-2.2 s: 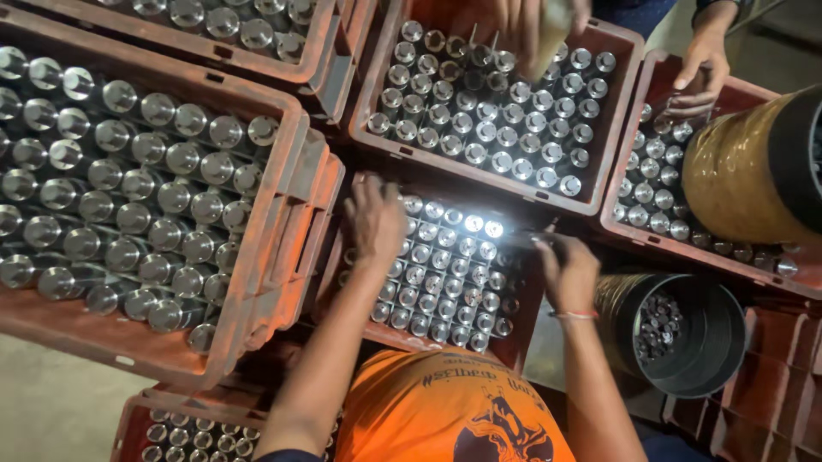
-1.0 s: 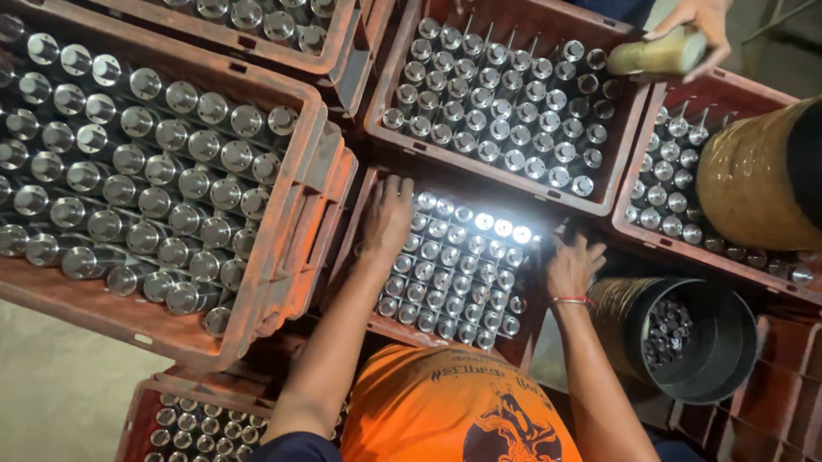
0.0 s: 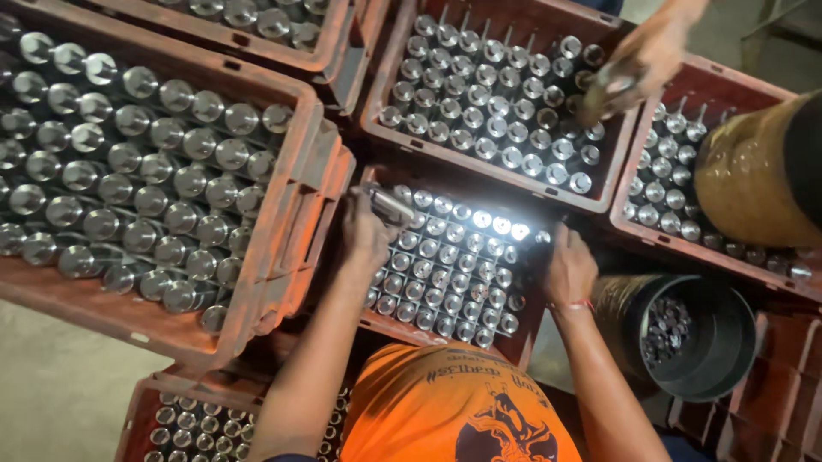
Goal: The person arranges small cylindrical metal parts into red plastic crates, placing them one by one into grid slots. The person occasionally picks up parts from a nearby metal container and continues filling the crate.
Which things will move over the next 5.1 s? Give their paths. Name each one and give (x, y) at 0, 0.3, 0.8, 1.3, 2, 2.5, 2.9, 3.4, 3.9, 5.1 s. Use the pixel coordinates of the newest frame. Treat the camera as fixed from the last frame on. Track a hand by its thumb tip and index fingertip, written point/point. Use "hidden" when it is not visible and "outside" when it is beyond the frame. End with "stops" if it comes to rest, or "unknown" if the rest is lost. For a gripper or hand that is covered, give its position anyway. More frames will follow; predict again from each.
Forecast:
small steel cylinder: (390, 205) (382, 187) stops
small steel cylinder: hidden hidden (581, 267) (537, 259) hidden hidden hidden hidden hidden hidden
left hand: (382, 197)/(376, 186) (387, 191)/(385, 176) (393, 210)/(388, 199) (370, 197)/(374, 193) (393, 209)/(398, 196) (374, 205)/(372, 190) (374, 197)/(371, 186) (387, 184)/(370, 174) (379, 205)/(381, 198) (382, 235)/(382, 217)
right hand: (557, 253)/(558, 224) (539, 270)/(544, 255) (604, 265)/(596, 257) (540, 271)/(533, 242) (531, 255)/(527, 241) (513, 257)/(530, 240) (513, 267)/(509, 253) (522, 267)/(524, 258) (509, 274)/(529, 264) (465, 255)/(468, 246)

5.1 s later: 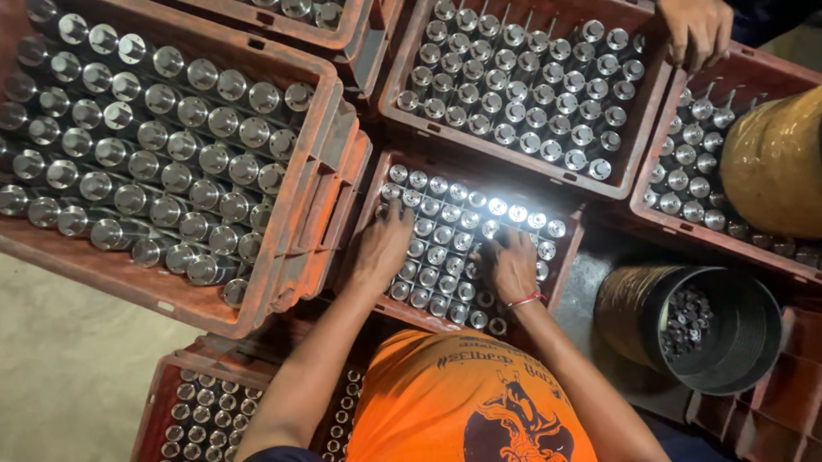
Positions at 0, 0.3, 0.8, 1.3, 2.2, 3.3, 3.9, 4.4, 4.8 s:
small steel cylinder: (495, 236) (508, 260) (705, 267) hidden hidden hidden hidden hidden hidden
small steel cylinder: hidden hidden hidden hidden hidden (571, 285) (554, 299) hidden hidden
left hand: (401, 229)/(402, 212) (411, 228)/(411, 211) (430, 220)/(423, 206) (398, 197)/(406, 200) (431, 246)/(419, 233) (448, 255)/(449, 230) (443, 242)/(439, 232) (453, 244)/(447, 232) (488, 274)/(481, 267)
right hand: (485, 251)/(487, 242) (530, 246)/(523, 236) (726, 227)/(782, 214) (505, 270)/(521, 256) (495, 265)/(486, 237) (548, 271)/(572, 240) (537, 303)/(563, 280) (495, 299)/(487, 274) (547, 302)/(557, 295)

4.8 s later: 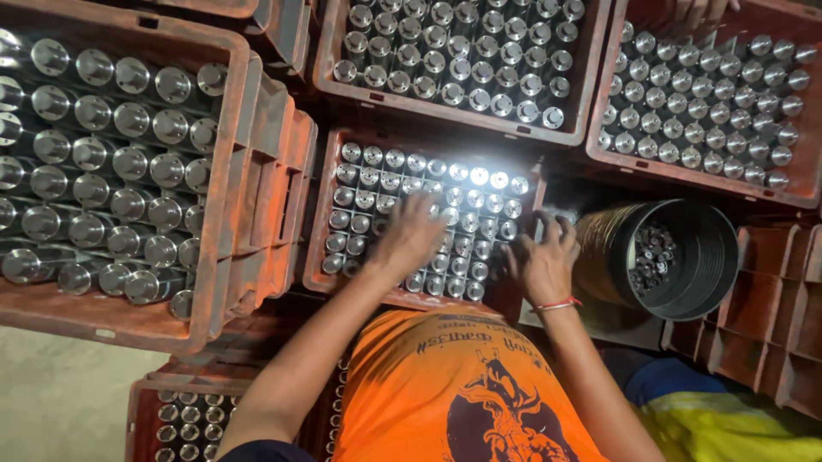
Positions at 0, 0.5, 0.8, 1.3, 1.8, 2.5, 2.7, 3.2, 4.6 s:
left hand: (448, 234)/(440, 228) (467, 249)/(475, 243) (478, 251)/(475, 240) (470, 252)/(468, 230) (473, 267)/(475, 255) (468, 242)/(467, 235) (480, 269)/(478, 248) (483, 283)/(480, 280) (451, 271)/(453, 260)
right hand: (509, 253)/(518, 244) (524, 260)/(527, 247) (520, 238)/(513, 238) (495, 250)/(498, 229) (509, 220)/(498, 213) (510, 248)/(518, 221) (508, 240)/(510, 216) (512, 228)/(508, 220) (510, 284)/(528, 262)

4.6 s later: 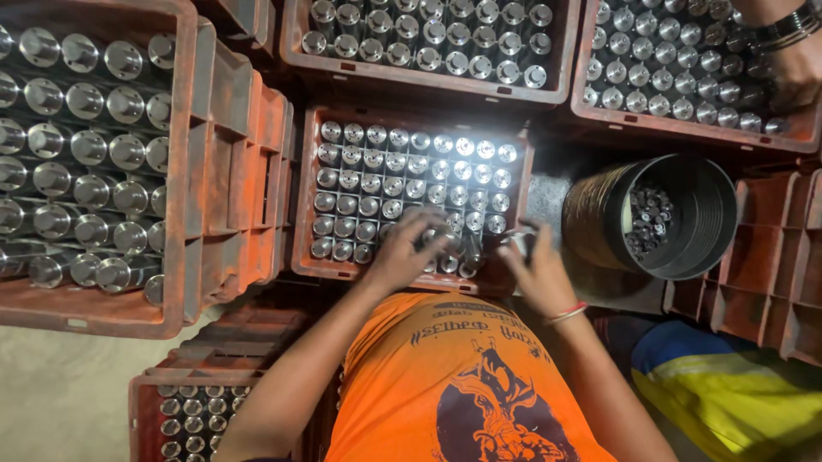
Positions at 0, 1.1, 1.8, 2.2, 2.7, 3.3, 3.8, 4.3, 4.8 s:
small steel cylinder: hidden hidden (501, 277) (477, 270) hidden hidden hidden hidden hidden
left hand: (446, 241)/(448, 230) (443, 253)/(445, 238) (407, 223)/(417, 218) (427, 246)/(427, 234) (421, 252)/(437, 240) (420, 256)/(428, 238) (432, 254)/(431, 246) (430, 259)/(429, 249) (399, 230)/(390, 219)
right hand: (507, 250)/(525, 227) (472, 271)/(479, 260) (516, 268)/(510, 260) (470, 281)/(488, 260) (445, 275)/(454, 262) (474, 250)/(470, 237) (455, 277)/(463, 244) (450, 258)/(458, 245) (416, 234)/(408, 224)

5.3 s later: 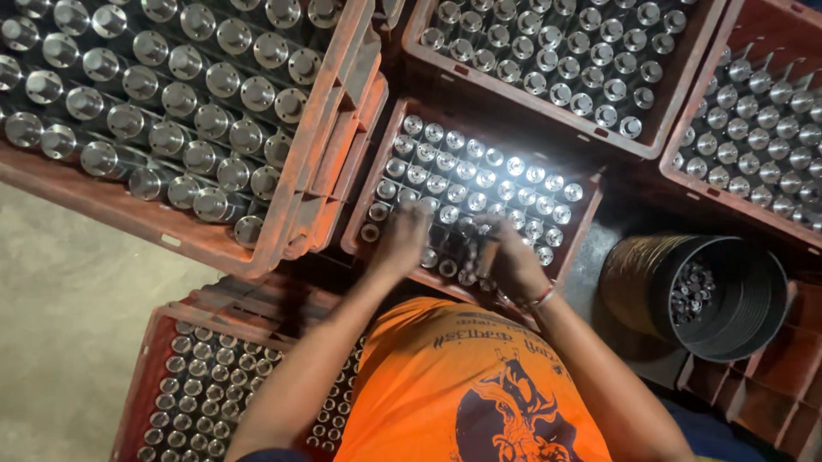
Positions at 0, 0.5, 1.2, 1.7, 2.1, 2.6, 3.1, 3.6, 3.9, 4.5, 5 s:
small steel cylinder: (485, 254) (464, 232) hidden hidden hidden hidden hidden hidden hidden hidden hidden
small steel cylinder: hidden hidden hidden hidden hidden (402, 148) (430, 163) (399, 152) stops
left hand: (435, 214)/(425, 203) (432, 238)/(440, 220) (410, 197)/(407, 191) (422, 211)/(407, 204) (403, 198)/(402, 191) (385, 196)/(384, 189) (383, 214)/(385, 214) (392, 201)/(387, 186) (390, 206)/(391, 187) (379, 217)/(375, 205) (365, 218)/(367, 202)
right hand: (472, 248)/(478, 230) (455, 257)/(460, 227) (438, 204)/(430, 193) (434, 212)/(442, 191) (426, 215)/(424, 200) (394, 168)/(391, 157) (447, 140)/(442, 143) (400, 177)/(396, 158) (414, 204)/(418, 193) (414, 221)/(414, 213) (433, 224)/(442, 208)

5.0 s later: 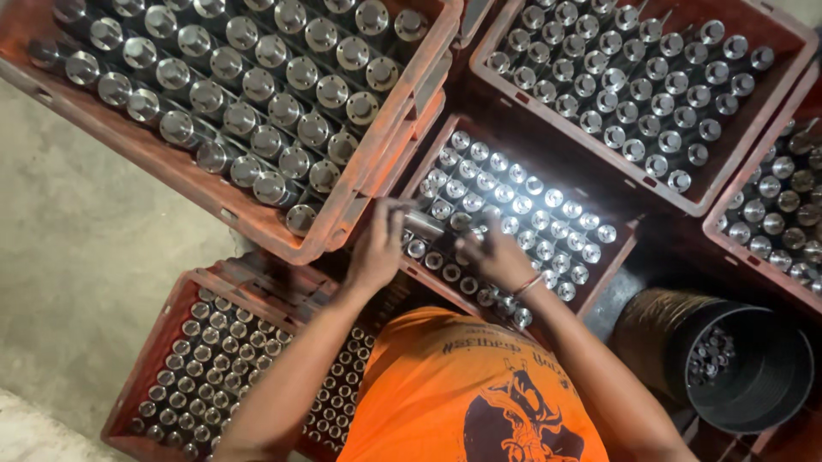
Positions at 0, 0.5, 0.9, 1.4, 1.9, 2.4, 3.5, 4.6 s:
small steel cylinder: hidden hidden hidden hidden hidden hidden (423, 281) (404, 240)
left hand: (400, 222)/(404, 207) (417, 232)/(409, 210) (415, 222)/(421, 200) (416, 221)/(420, 214) (400, 234)/(396, 231) (395, 235)/(391, 232) (408, 270)/(409, 254) (411, 239)/(408, 226)
right hand: (463, 239)/(474, 225) (438, 229)/(452, 213) (428, 186)/(438, 170) (436, 240)/(439, 220) (437, 228)/(434, 215) (429, 227)/(439, 205) (422, 262)/(404, 249) (415, 258)/(420, 248)

